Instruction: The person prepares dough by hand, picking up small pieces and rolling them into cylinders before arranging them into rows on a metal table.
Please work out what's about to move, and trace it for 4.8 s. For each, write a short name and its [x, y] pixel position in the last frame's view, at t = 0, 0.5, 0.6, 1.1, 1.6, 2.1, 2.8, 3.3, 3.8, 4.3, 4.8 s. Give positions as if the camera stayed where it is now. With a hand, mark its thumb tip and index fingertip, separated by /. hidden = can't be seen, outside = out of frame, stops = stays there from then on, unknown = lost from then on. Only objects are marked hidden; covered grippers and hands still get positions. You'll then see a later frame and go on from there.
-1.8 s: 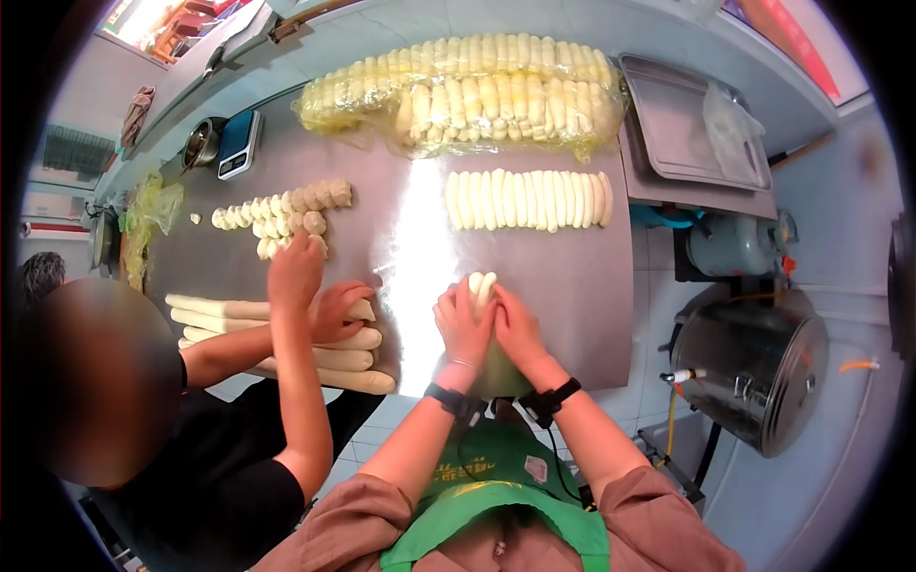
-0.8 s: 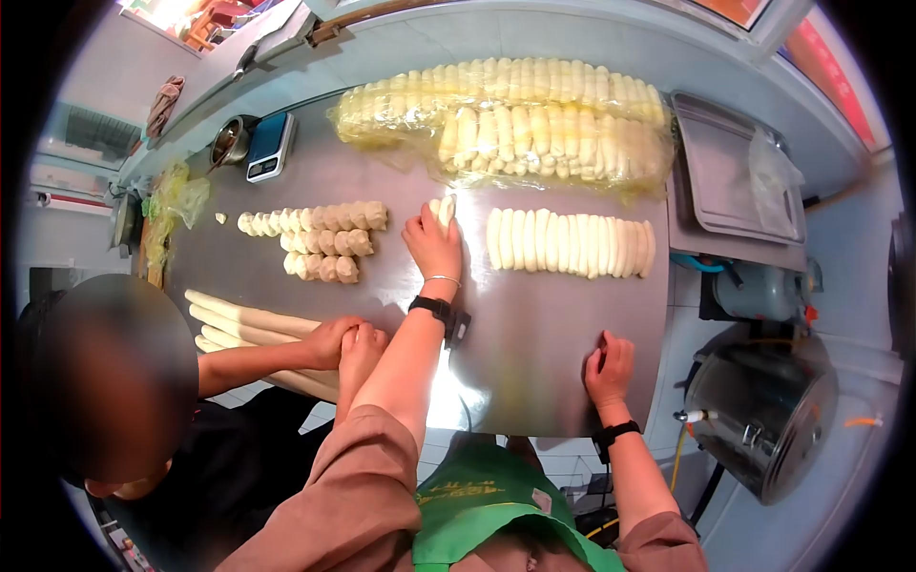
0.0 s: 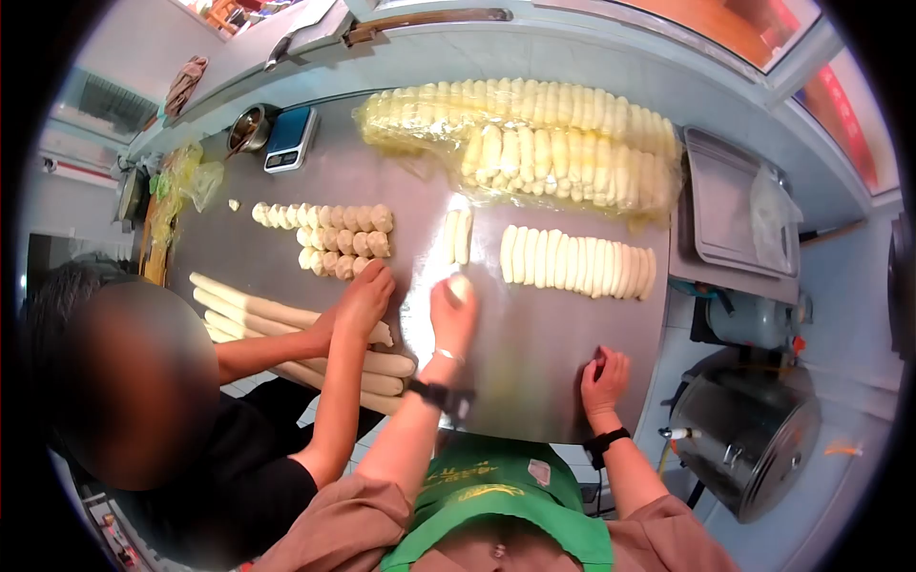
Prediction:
dough piece: [459, 289] [565, 354] [567, 363] [582, 345] hidden hidden [577, 407] [537, 371] [453, 282] [447, 258] [441, 235]
dough piece: hidden [378, 238] [379, 237] [507, 324] hidden hidden [511, 397] [524, 373] [442, 287] [435, 261] [429, 235]
left hand: [467, 287]/[452, 277] [389, 240]/[367, 231] [388, 239]/[366, 229] [506, 311]/[510, 301] [546, 347]/[532, 311] [541, 341]/[528, 306] [521, 410]/[525, 383] [532, 385]/[512, 362] [457, 289]/[436, 278] [473, 230]/[431, 210] [386, 221]/[366, 211]
right hand: [594, 357]/[603, 345] [561, 330]/[555, 341] [562, 338]/[558, 349] [579, 322]/[576, 329] [565, 347]/[578, 320] [556, 349]/[575, 320] [564, 417]/[566, 397] [545, 387]/[545, 375] [584, 349]/[579, 339] stops

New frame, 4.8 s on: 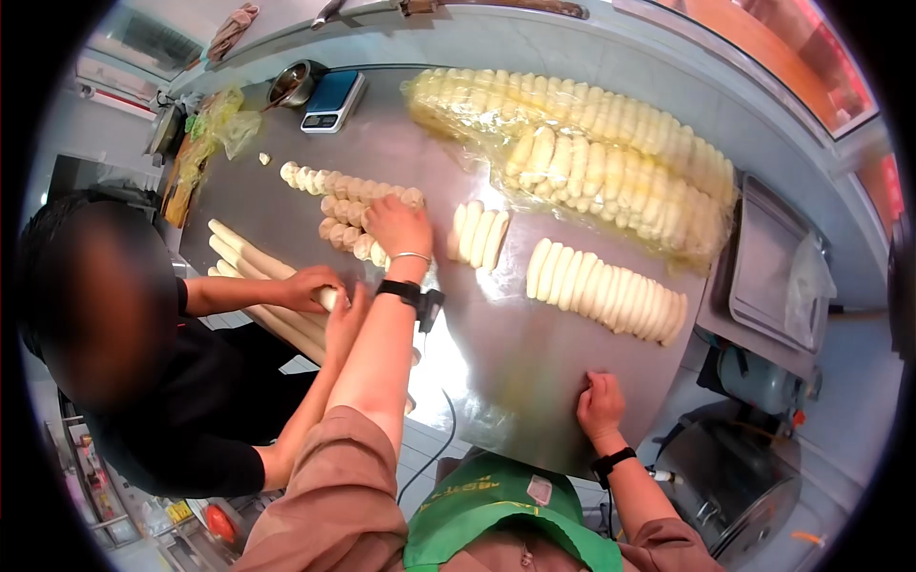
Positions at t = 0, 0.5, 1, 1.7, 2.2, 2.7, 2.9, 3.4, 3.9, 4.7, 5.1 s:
dough piece: hidden [433, 268] [550, 385] [551, 422] [552, 445] [549, 429] [541, 411] [457, 224] [456, 216] [461, 230] [461, 230]
dough piece: hidden [398, 266] [426, 274] [462, 366] [485, 422] [505, 412] [493, 388] [447, 216] [448, 220] stops
dough piece: hidden hidden hidden hidden hidden hidden hidden hidden hidden [487, 335] [556, 433]
dough piece: hidden hidden hidden hidden hidden hidden hidden hidden hidden [464, 336] [464, 379]
left hand: [416, 207]/[397, 193] [446, 268]/[424, 258] [441, 285]/[437, 267] [506, 436]/[511, 403] [499, 437]/[510, 409] [505, 421]/[513, 402] [497, 397]/[499, 379] [448, 224]/[438, 207] [450, 228]/[445, 203] [465, 335]/[461, 314] [479, 415]/[488, 394]
right hand: [590, 386]/[591, 371] [589, 382]/[589, 368] [551, 359]/[549, 362] [529, 437]/[546, 412] [529, 445]/[546, 422] [542, 441]/[550, 422] [539, 419]/[547, 406] [500, 248]/[518, 224] [477, 237]/[500, 210] [485, 315]/[484, 307] [533, 445]/[537, 424]

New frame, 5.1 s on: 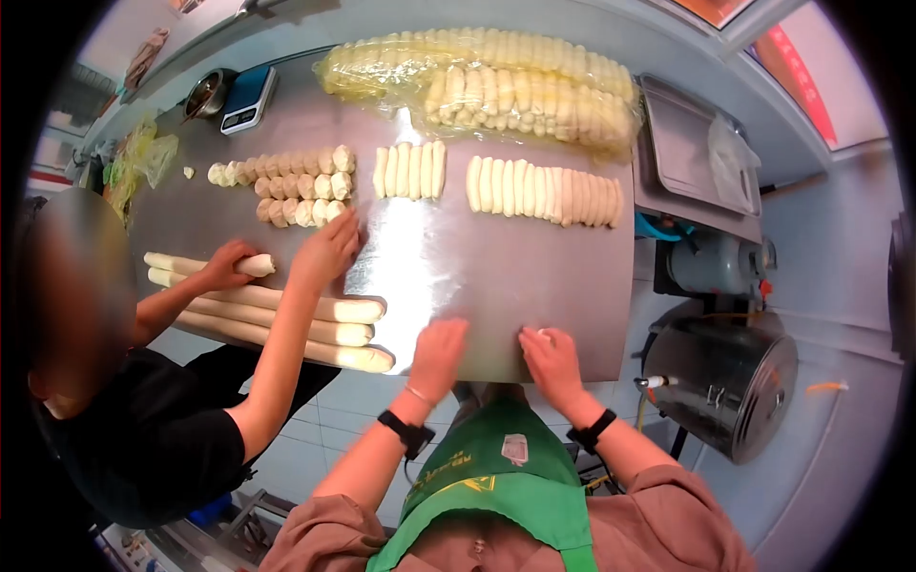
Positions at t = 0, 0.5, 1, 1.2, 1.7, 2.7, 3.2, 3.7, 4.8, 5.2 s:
dough piece: [544, 335] [539, 359] [535, 354] [519, 291] [515, 330] [383, 159] hidden hidden [380, 171] [380, 171]
dough piece: [436, 310] [452, 361] [456, 353] [458, 287] [436, 304] [373, 156] hidden hidden [370, 172] [370, 172]
dough piece: hidden hidden hidden hidden hidden hidden hidden [341, 220] [462, 353] [452, 355]
dough piece: hidden hidden hidden hidden hidden [341, 155] [340, 158] [340, 160] [523, 353] [532, 355]
left hand: [463, 343]/[464, 318] [478, 384]/[472, 346] [477, 375]/[474, 335] [470, 258]/[453, 222] [437, 308]/[432, 296] [386, 169]/[369, 151] [347, 187]/[337, 176] [325, 210]/[333, 201] [481, 359]/[473, 318] [471, 373]/[472, 339]
right hand: [526, 355]/[522, 331] [517, 366]/[520, 333] [517, 361]/[516, 332] [494, 271]/[500, 242] [524, 335]/[517, 318] [416, 177]/[440, 147] [335, 155]/[347, 150] [344, 167]/[340, 150] [508, 354]/[513, 323] [512, 370]/[513, 338]

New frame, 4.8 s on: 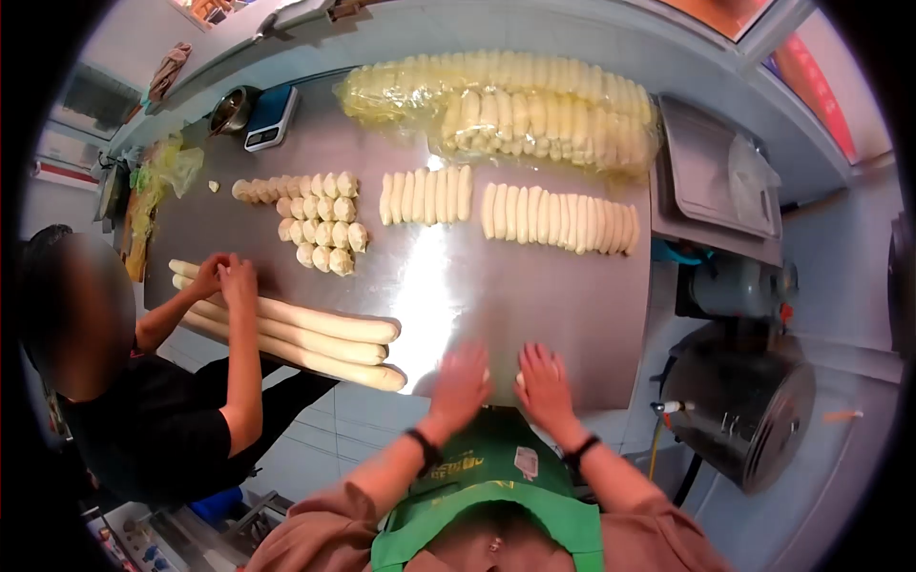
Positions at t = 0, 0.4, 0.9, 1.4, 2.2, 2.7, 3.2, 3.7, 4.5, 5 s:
dough piece: [472, 376] [463, 377] [460, 336] [375, 185] [375, 193] stops
dough piece: [532, 379] [541, 382] [529, 355] [532, 350] [359, 199] stops
dough piece: hidden hidden hidden hidden hidden [373, 266] [470, 302] [481, 293] [527, 367] [530, 366]
dough piece: hidden hidden hidden hidden hidden [356, 176] [374, 188] [436, 291] [456, 333] [469, 357]
left hand: [490, 383]/[484, 343] [480, 396]/[483, 363] [457, 343]/[461, 322] [392, 191]/[376, 175] [380, 272]/[375, 252] [374, 261]/[365, 245] [376, 194]/[373, 181] [434, 299]/[429, 275] [487, 371]/[488, 337] [490, 367]/[489, 336]
right hand: [517, 379]/[523, 349] [521, 395]/[523, 364] [529, 365]/[526, 340] [525, 347]/[528, 329] [356, 194]/[364, 184] [362, 167]/[364, 163] [477, 296]/[478, 289] [473, 299]/[481, 282] [512, 373]/[517, 339] [515, 374]/[516, 343]

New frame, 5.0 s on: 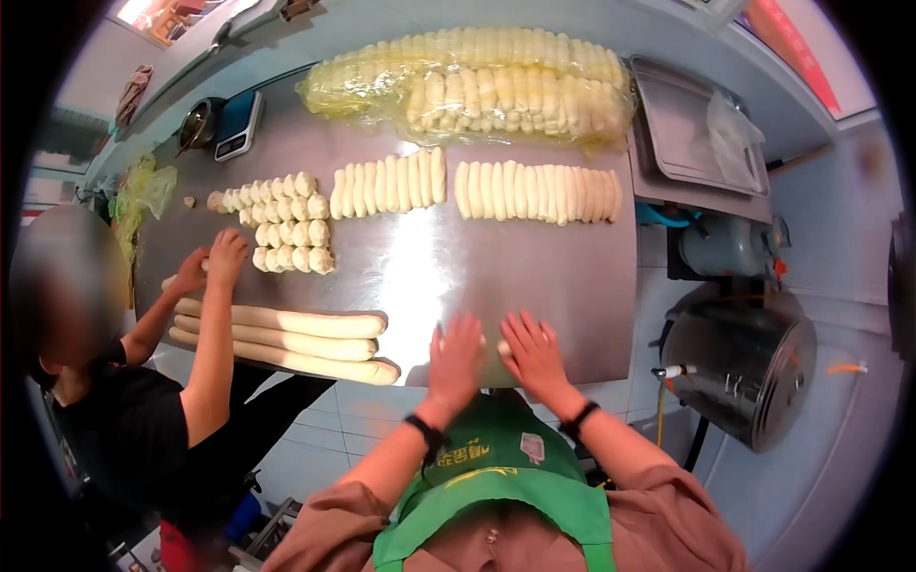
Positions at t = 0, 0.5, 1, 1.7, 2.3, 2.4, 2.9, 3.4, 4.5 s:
dough piece: [522, 345] [451, 270] [432, 226] [429, 235] [429, 235] [429, 235] [429, 235] [429, 235] [428, 222]
dough piece: [459, 342] [437, 271] [418, 227] stops
dough piece: hidden hidden hidden [343, 238] hidden hidden hidden [532, 312] [406, 228]
dough piece: hidden hidden [316, 257] [335, 272] hidden hidden hidden [488, 312] [393, 222]
left hand: [482, 350]/[477, 318] [437, 277]/[429, 257] [412, 231]/[402, 211] [327, 268]/[327, 263] [501, 279]/[488, 246] [504, 291]/[492, 256] [506, 292]/[496, 257] [497, 318]/[495, 284] [406, 235]/[386, 215]
right hand: [508, 354]/[505, 322] [452, 281]/[454, 262] [435, 238]/[439, 222] [346, 227]/[344, 224] [504, 278]/[513, 244] [506, 288]/[513, 255] [512, 290]/[519, 256] [520, 314]/[523, 285] [427, 234]/[431, 209]

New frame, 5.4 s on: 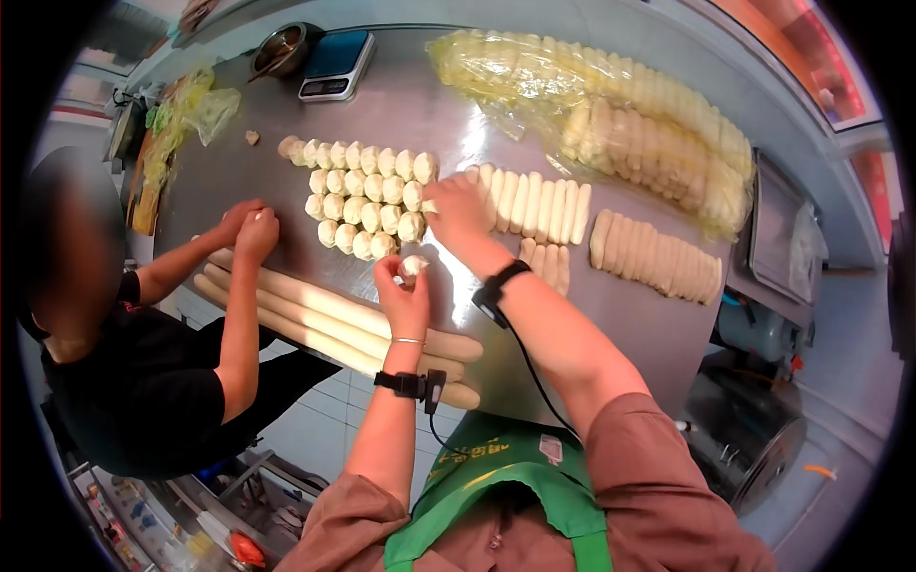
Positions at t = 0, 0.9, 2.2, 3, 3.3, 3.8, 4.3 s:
dough piece: [431, 206] hidden [610, 359] [524, 253] [523, 260] [519, 267] [523, 267]
dough piece: [412, 267] hidden [537, 341] [521, 276] [514, 250] stops
left hand: [420, 268]/[404, 255] [615, 342]/[612, 307] [542, 350]/[536, 329] [524, 257]/[520, 231] [539, 267]/[537, 235] [518, 293]/[539, 239] [530, 283]/[538, 238]
right hand: [427, 206]/[428, 192] [612, 344]/[627, 318] [610, 364]/[616, 349] [550, 277]/[569, 250] [555, 270]/[559, 246] [553, 306]/[558, 251] [549, 282]/[555, 250]

